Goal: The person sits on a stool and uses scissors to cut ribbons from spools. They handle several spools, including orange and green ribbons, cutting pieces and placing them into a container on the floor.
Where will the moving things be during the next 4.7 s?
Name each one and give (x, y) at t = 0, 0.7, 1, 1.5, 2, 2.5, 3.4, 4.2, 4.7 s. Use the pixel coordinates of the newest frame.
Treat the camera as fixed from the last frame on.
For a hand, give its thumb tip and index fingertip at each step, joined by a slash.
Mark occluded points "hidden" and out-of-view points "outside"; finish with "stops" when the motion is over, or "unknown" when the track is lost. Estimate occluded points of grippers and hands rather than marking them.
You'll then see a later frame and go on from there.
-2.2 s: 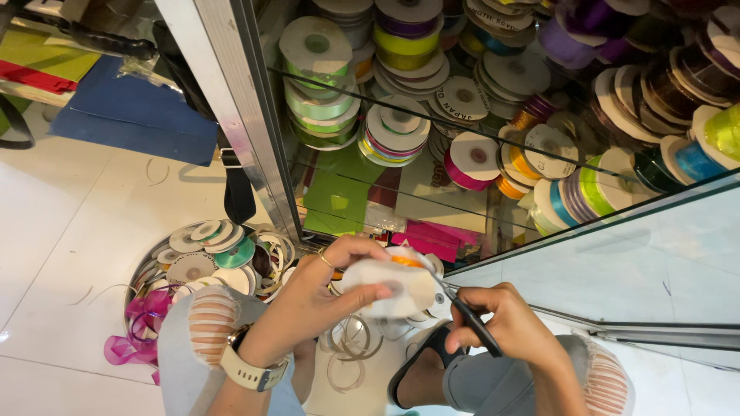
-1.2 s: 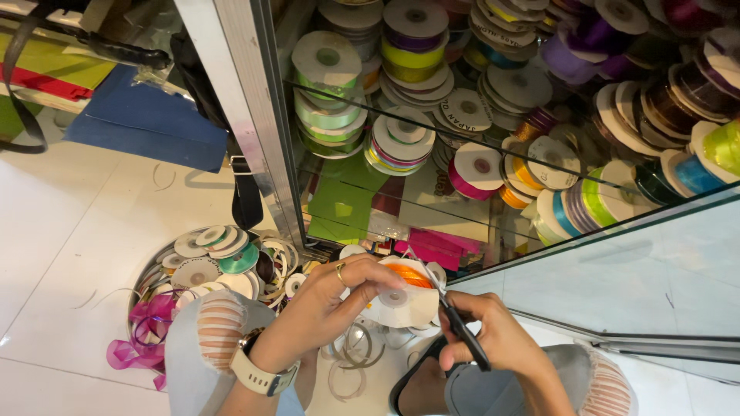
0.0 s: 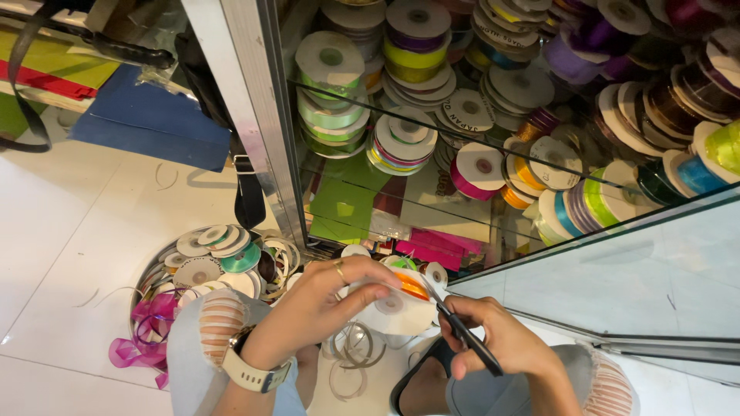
white spool of orange ribbon: (397, 300) (398, 303) (400, 288) (400, 300) (402, 303) (401, 293) (397, 299) (391, 307) (393, 319)
left hand: (383, 288)/(398, 283) (384, 288)/(401, 293) (401, 303)/(401, 250) (395, 304)/(410, 286) (398, 310)/(415, 283) (378, 293)/(397, 285) (371, 294)/(401, 299) (371, 300)/(404, 302) (367, 313)/(407, 318)
right hand: (452, 373)/(453, 338) (445, 363)/(465, 343) (443, 350)/(470, 333) (442, 364)/(454, 332) (459, 377)/(448, 339) (455, 367)/(454, 336) (438, 364)/(453, 339) (451, 379)/(455, 350) (451, 377)/(454, 351)

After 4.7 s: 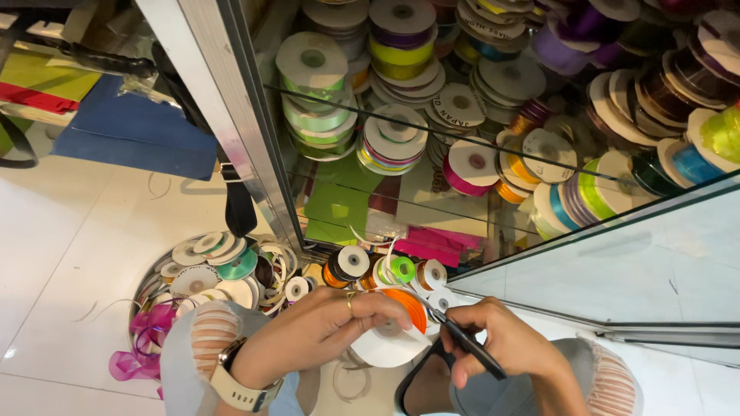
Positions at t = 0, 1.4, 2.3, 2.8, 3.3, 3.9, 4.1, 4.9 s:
white spool of orange ribbon: (388, 325) (385, 346) (380, 347) (410, 298) (419, 310) (409, 319) (401, 283) (416, 282)
black-handled scissors: (454, 329) (453, 344) (469, 321) (461, 284) (466, 278) (469, 276) (463, 267) (480, 275)
left hand: (363, 320)/(403, 323) (377, 332)/(406, 342) (376, 332)/(399, 348) (373, 298)/(390, 294) (397, 310)/(417, 288) (401, 292)/(386, 316) (385, 280)/(391, 267) (359, 268)/(388, 241)
right hand: (451, 380)/(454, 352) (464, 398)/(449, 369) (479, 354)/(461, 348) (464, 324)/(436, 308) (428, 311)/(440, 295) (433, 302)/(445, 340) (424, 292)/(428, 277) (428, 300)/(444, 304)

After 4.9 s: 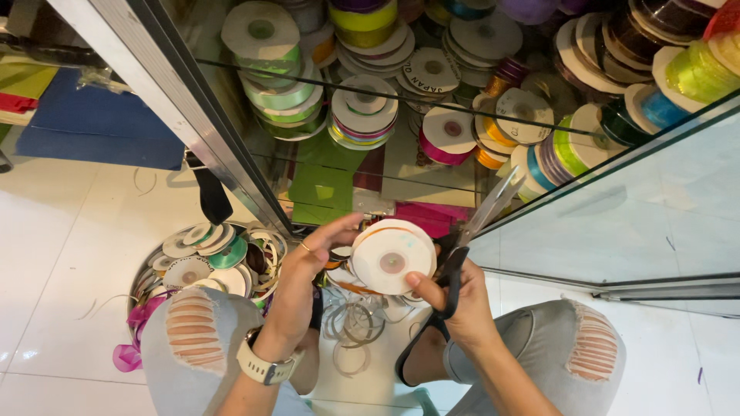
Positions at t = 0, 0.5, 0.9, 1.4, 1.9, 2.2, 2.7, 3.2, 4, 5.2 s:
white spool of orange ribbon: (393, 258) (394, 278) (380, 270) (345, 243) (350, 241) (377, 236) (379, 246) (390, 247) (387, 260) (379, 244)
black-handled scissors: (460, 246) (472, 287) (444, 245) (441, 263) (450, 258) (451, 249) (464, 246) (467, 248) (451, 273) (452, 269)
left hand: (324, 247)/(359, 218) (386, 285)/(386, 268) (389, 277)/(390, 244) (342, 247)/(328, 220) (341, 245)/(335, 217) (360, 246)/(362, 219) (375, 265)/(358, 240) (371, 253)/(378, 233) (372, 264)/(381, 262) (358, 250)/(345, 237)
right hand: (409, 275)/(426, 277) (411, 284)/(420, 274) (401, 280)/(410, 267) (400, 290)/(399, 257) (402, 279)/(409, 281) (409, 265)/(412, 263) (421, 265)/(422, 269) (425, 266)/(430, 262) (423, 271)/(428, 267) (416, 273)/(418, 259)

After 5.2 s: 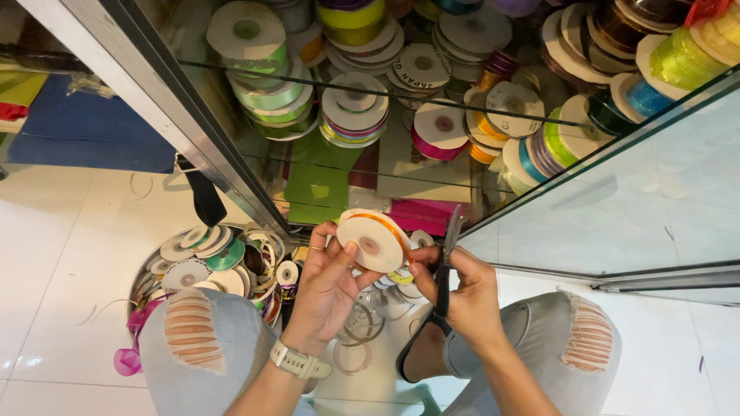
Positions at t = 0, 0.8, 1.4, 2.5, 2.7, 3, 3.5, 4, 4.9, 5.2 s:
white spool of orange ribbon: (372, 242) (378, 240) (377, 261) (380, 264) (377, 260) (380, 267) (375, 265) (384, 280) (374, 252) (377, 246)
black-handled scissors: (445, 263) (435, 266) (430, 279) (459, 249) (477, 258) (488, 279) (468, 282) (490, 257) (428, 274) (429, 266)
left hand: (352, 247)/(339, 235) (367, 259)/(350, 218) (372, 266)/(383, 242) (354, 271)/(352, 254) (353, 265)/(355, 252) (366, 270)/(385, 256) (356, 265)/(364, 239) (366, 276)/(378, 253) (348, 250)/(350, 226) (349, 248)/(347, 227)
right hand: (410, 269)/(411, 255) (405, 265)/(409, 249) (408, 285)/(408, 266) (414, 275)/(425, 255) (430, 267)/(437, 265) (449, 255)/(453, 259) (435, 264)/(442, 265) (447, 256)/(453, 258) (413, 270)/(426, 276) (411, 266)/(415, 259)

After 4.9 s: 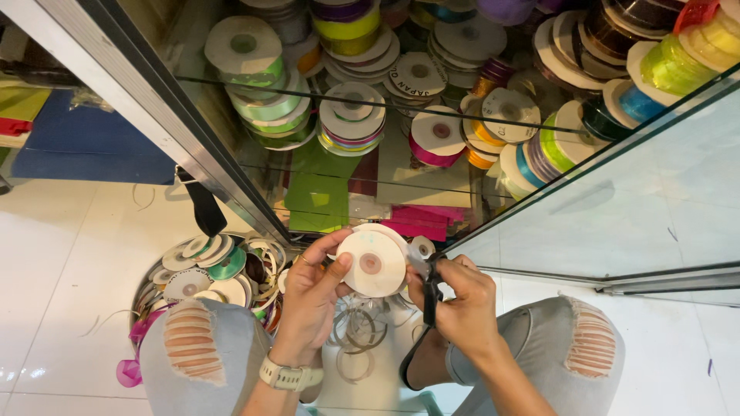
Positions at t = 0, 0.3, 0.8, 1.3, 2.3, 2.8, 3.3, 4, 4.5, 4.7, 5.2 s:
white spool of orange ribbon: (373, 260) (376, 254) (368, 271) (379, 263) (382, 267) (384, 272) (379, 267) (377, 283) (365, 269) (362, 270) (384, 293)
black-handled scissors: (428, 281) (428, 273) (412, 280) (430, 268) (432, 286) (416, 285) (444, 290) (434, 276) (430, 273) (437, 257) (446, 267)
left hand: (347, 258)/(349, 234) (348, 257)/(346, 235) (373, 276)/(354, 254) (368, 271)/(351, 237) (384, 277)/(369, 250) (374, 283)/(382, 264) (371, 278)/(377, 260) (376, 277)/(374, 248) (353, 256)/(351, 229) (345, 253)/(344, 244) (390, 285)/(388, 273)
right hand: (412, 277)/(426, 283) (411, 273)/(414, 266) (405, 286)/(410, 278) (416, 264)/(429, 278) (406, 280)/(414, 271) (408, 285)/(422, 290) (414, 279)/(415, 271) (418, 280)/(416, 279) (401, 284)/(405, 267) (400, 293)/(403, 264) (405, 281)/(414, 253)

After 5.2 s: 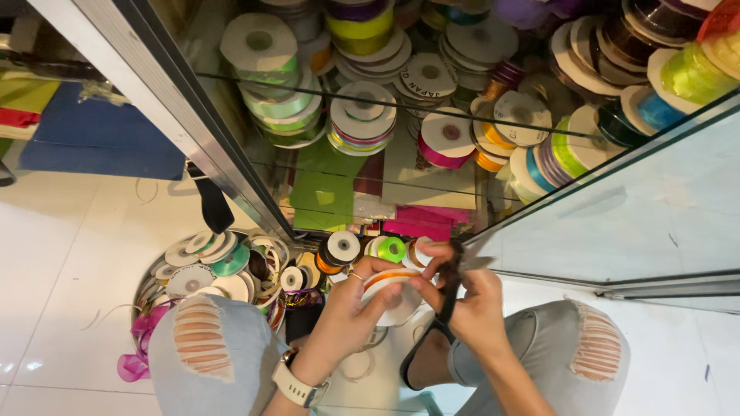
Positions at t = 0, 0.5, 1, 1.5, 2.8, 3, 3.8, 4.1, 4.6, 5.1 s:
white spool of orange ribbon: (391, 295) (377, 286) (376, 272) (359, 264) (363, 266) (358, 266) (361, 269) (351, 271) (374, 257) (380, 261)
black-handled scissors: (456, 270) (448, 244) (442, 202) (397, 169) (412, 161) stops
left hand: (397, 286)/(396, 274) (381, 276)/(381, 255) (379, 273)/(382, 259) (362, 264)/(362, 250) (356, 263)/(355, 243) (344, 257)/(343, 236) (335, 268)/(330, 260) (324, 262)/(322, 252) (370, 271)/(367, 256) (372, 267)/(383, 255)
right hand: (412, 283)/(422, 255) (420, 269)/(430, 253) (448, 227)/(459, 208) (398, 171)/(398, 152) (414, 251)/(416, 254) (403, 263)/(403, 260) (399, 267)/(391, 262) (385, 284)/(374, 278) (388, 272)/(391, 258) (402, 261)/(400, 255)

